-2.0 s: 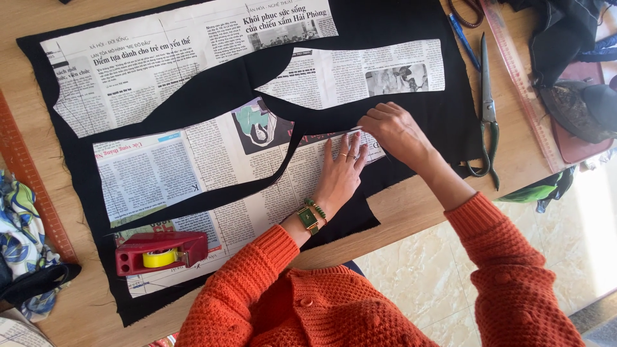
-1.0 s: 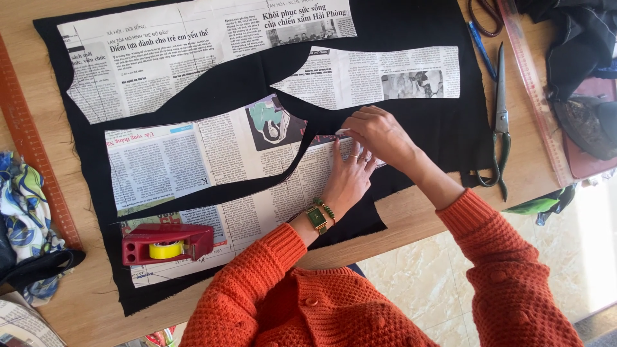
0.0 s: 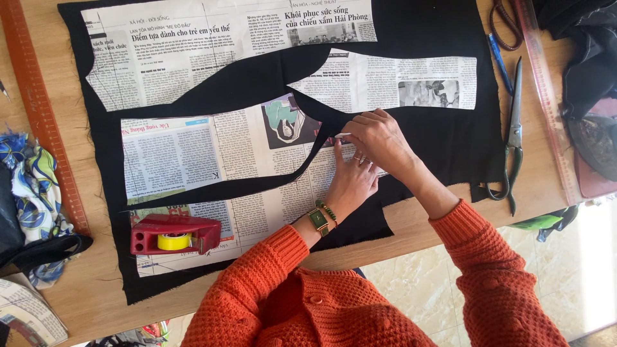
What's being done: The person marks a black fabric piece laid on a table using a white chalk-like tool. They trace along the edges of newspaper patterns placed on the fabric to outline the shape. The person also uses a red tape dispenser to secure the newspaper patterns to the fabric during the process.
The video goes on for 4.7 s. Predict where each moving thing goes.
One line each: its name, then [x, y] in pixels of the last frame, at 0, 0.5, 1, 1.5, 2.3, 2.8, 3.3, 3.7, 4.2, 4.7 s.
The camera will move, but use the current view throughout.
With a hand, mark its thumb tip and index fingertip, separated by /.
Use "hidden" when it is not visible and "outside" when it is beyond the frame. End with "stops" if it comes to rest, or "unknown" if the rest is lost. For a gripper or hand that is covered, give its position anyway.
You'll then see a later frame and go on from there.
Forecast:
white tailor's chalk: [343, 136] [313, 131] [390, 130] [310, 195] [247, 192] [258, 191] [259, 243] [263, 260] [255, 253] [282, 245]
left hand: [373, 174]/[377, 156] [372, 175]/[369, 170] [376, 193]/[380, 170] [309, 248]/[309, 233] [246, 242]/[228, 212] [237, 243]/[227, 213] [239, 248]/[232, 212] [238, 248]/[230, 213] [250, 252]/[229, 217] [240, 276]/[241, 241]
right hand: [343, 138]/[349, 136] [314, 132]/[316, 132] [389, 133]/[393, 131] [305, 202]/[307, 200] [238, 205]/[239, 192] [249, 206]/[252, 194] [250, 257]/[252, 246] [253, 274]/[253, 264] [247, 265]/[250, 262] [275, 255]/[283, 253]

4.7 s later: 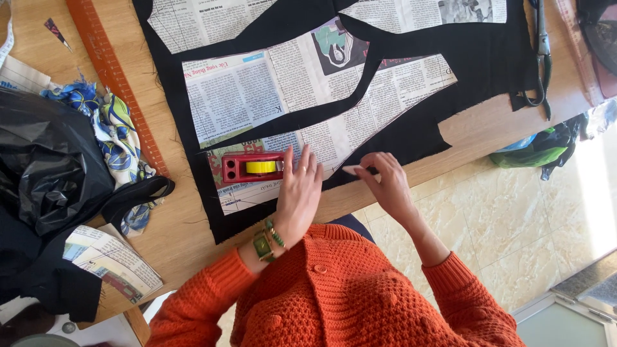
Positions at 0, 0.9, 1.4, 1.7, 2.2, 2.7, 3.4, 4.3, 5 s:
left hand: [321, 201]/[317, 167] [336, 187]/[336, 167] [347, 175]/[333, 162] [350, 175]/[337, 151] [200, 166]/[196, 162] [207, 131]/[185, 126] [202, 121]/[186, 120] [195, 113]/[186, 119] [208, 132]/[189, 120]
right hand: [356, 171]/[363, 169] [373, 150]/[381, 138] [418, 93]/[430, 73] [426, 85]/[437, 67] [341, 82]/[343, 55] [346, 67]/[357, 36] [366, 51]/[365, 37] [371, 51]/[371, 32] [295, 164]/[284, 134]

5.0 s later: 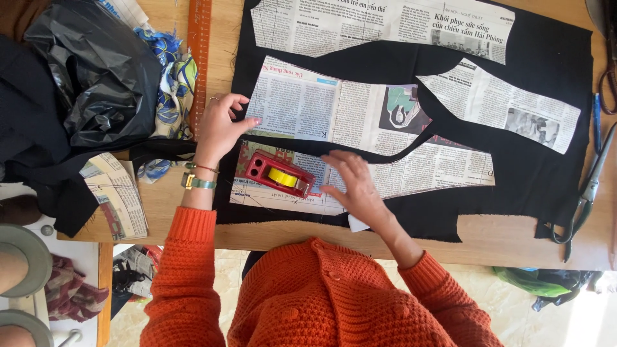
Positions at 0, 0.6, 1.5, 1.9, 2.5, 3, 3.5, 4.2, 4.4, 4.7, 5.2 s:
red tape dispenser with yellow tape: [281, 174] [281, 174] [281, 174] [281, 174] [281, 174] [279, 174] [288, 168] [345, 107] stops
newspaper pattern with blue column and teal illustration: [335, 111] [339, 111] [341, 108] [340, 110] [343, 123] stops
left hand: [257, 124]/[246, 105] [255, 143]/[250, 104] [256, 138]/[250, 108] [255, 127]/[258, 106] [249, 123]/[257, 105] [256, 127]/[259, 102] [257, 127]/[259, 100] [256, 128]/[258, 102] [256, 126]/[258, 99] [298, 153]/[295, 133] [311, 170]/[302, 151]
right hand: [318, 189]/[322, 158] [350, 148]/[355, 133] [350, 147]/[356, 133] [349, 147]/[355, 133] [297, 198]/[298, 165] [275, 194]/[280, 156] [286, 184]/[289, 151] [344, 126]/[343, 88] [361, 117]/[379, 81] [432, 144]/[447, 136] [436, 153]/[456, 139]

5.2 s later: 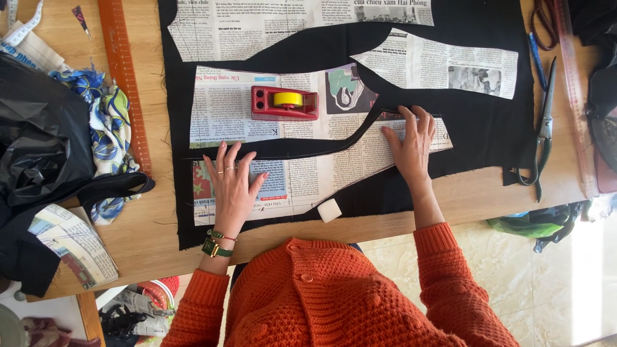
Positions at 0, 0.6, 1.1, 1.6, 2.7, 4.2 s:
left hand: [267, 172]/[255, 155] [291, 217]/[275, 188] [288, 216]/[273, 187] [289, 211]/[271, 184] [232, 148]/[221, 139] [196, 135]/[187, 138]
right hand: [384, 127]/[400, 109] [388, 118]/[402, 115] [391, 111]/[402, 114] [389, 112]/[401, 105] [364, 95]/[369, 84] [296, 130]/[306, 79]

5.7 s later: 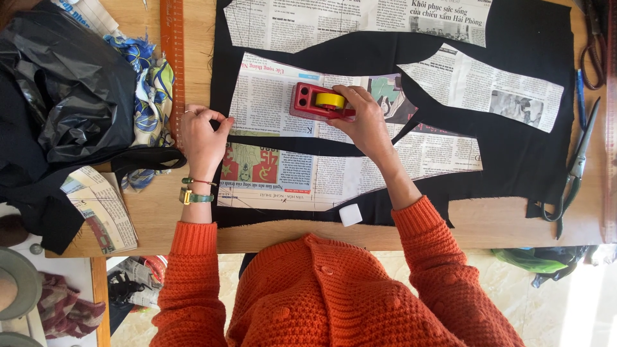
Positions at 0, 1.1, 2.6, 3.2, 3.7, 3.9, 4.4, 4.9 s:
white tailor's chalk: [350, 215] [350, 215] [337, 218] stops
left hand: [232, 120]/[224, 123] [240, 119]/[232, 106] [218, 140]/[208, 128] [240, 118]/[228, 123] [233, 119]/[225, 123] stops
right hand: [332, 124]/[333, 89] [345, 190]/[353, 173] [327, 222]/[333, 217] [327, 131]/[342, 86] [324, 122]/[332, 89] stops

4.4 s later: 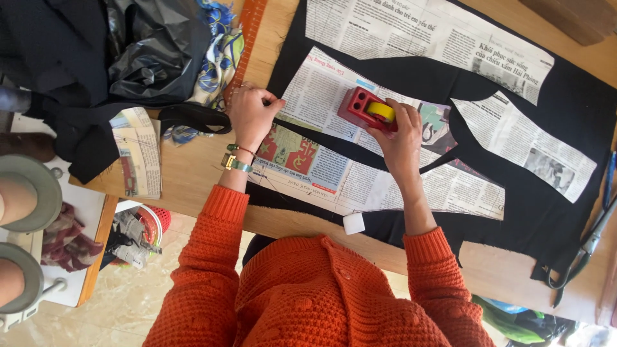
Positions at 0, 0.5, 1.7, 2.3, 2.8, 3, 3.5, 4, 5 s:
white tailor's chalk: [354, 224] [354, 224] [354, 224] [355, 228] [354, 231] [387, 229] [460, 117] [451, 120] [452, 123]
left hand: [284, 102]/[275, 105] [282, 103]/[274, 105] [267, 153]/[258, 146] [331, 167]/[331, 160] [434, 149]/[443, 136] [426, 154]/[440, 128] [422, 155]/[440, 121] [423, 150]/[443, 119] [427, 139]/[444, 122]
right hand: [373, 130]/[387, 100] [372, 129]/[386, 99] [376, 152]/[399, 136] [345, 240]/[356, 221] [344, 235]/[357, 220] [379, 232]/[385, 227] [463, 121]/[472, 107] [452, 123]/[461, 112] [454, 123]/[458, 114]

